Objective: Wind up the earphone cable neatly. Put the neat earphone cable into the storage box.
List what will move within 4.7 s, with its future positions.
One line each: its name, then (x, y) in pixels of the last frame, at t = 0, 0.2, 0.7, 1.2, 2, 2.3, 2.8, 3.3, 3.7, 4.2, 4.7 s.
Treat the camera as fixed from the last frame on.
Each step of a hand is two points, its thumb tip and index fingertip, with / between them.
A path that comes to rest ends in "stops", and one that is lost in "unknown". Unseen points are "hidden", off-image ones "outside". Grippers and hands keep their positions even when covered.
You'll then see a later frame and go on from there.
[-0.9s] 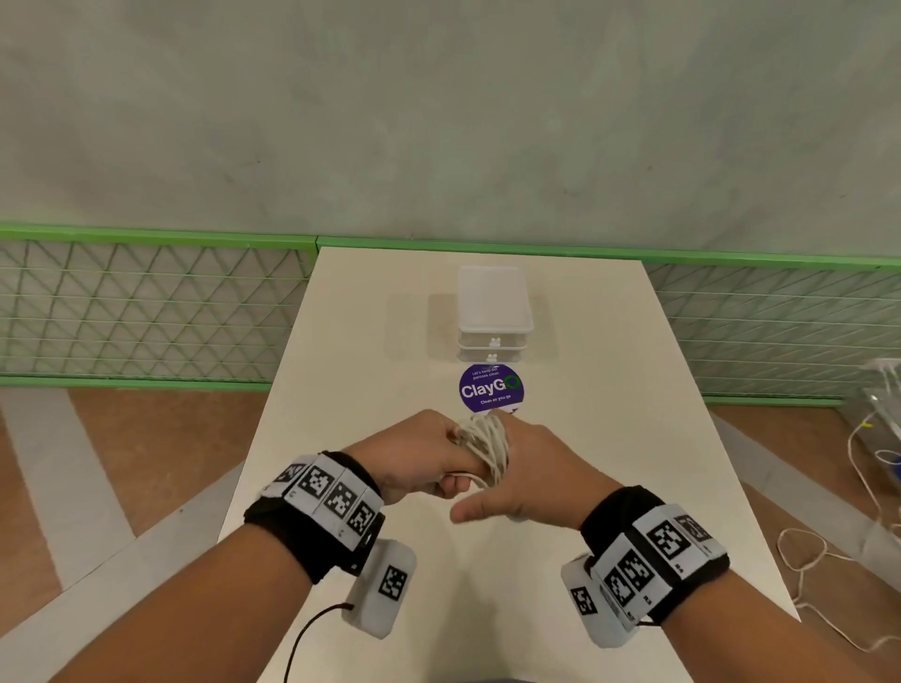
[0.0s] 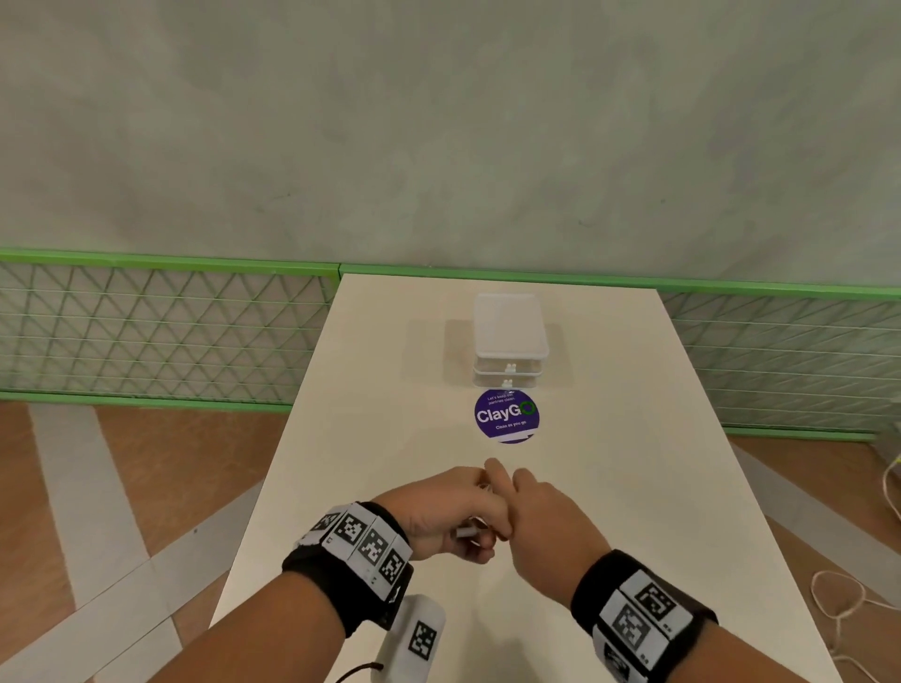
coiled white cable: (472, 531) (483, 537) (532, 535) (554, 587) (493, 556) (456, 554) (561, 503) (611, 514) (608, 498) (512, 389) (496, 381)
left hand: (506, 532)/(515, 513) (500, 531)/(511, 538) (543, 522)/(564, 536) (570, 562)/(592, 573) (492, 553)/(503, 562) (463, 561)/(463, 572) (476, 428)/(456, 443) (513, 392)/(493, 403) (507, 391)/(507, 396) (522, 444)/(520, 451) (509, 433)/(494, 390)
right hand: (520, 527)/(487, 462) (529, 565)/(487, 485) (573, 578)/(528, 451) (613, 594)/(516, 513) (493, 608)/(478, 544) (468, 579)/(471, 544) (558, 540)/(570, 540) (589, 545)/(593, 504) (590, 527)/(598, 495) (516, 409)/(527, 401) (504, 392)/(508, 403)

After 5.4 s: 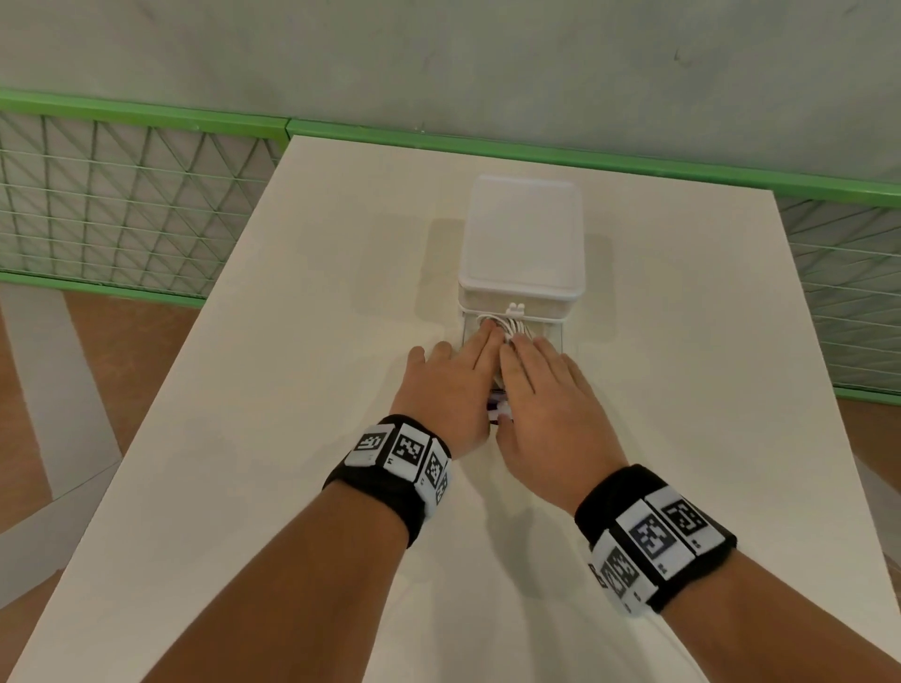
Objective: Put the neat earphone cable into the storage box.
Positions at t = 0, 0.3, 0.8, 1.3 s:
left hand: (486, 402)/(496, 329) (479, 404)/(500, 330) (482, 410)/(489, 342) (467, 378)/(473, 352)
right hand: (514, 414)/(514, 354) (525, 441)/(516, 369) (516, 449)/(509, 377) (507, 388)/(505, 346)

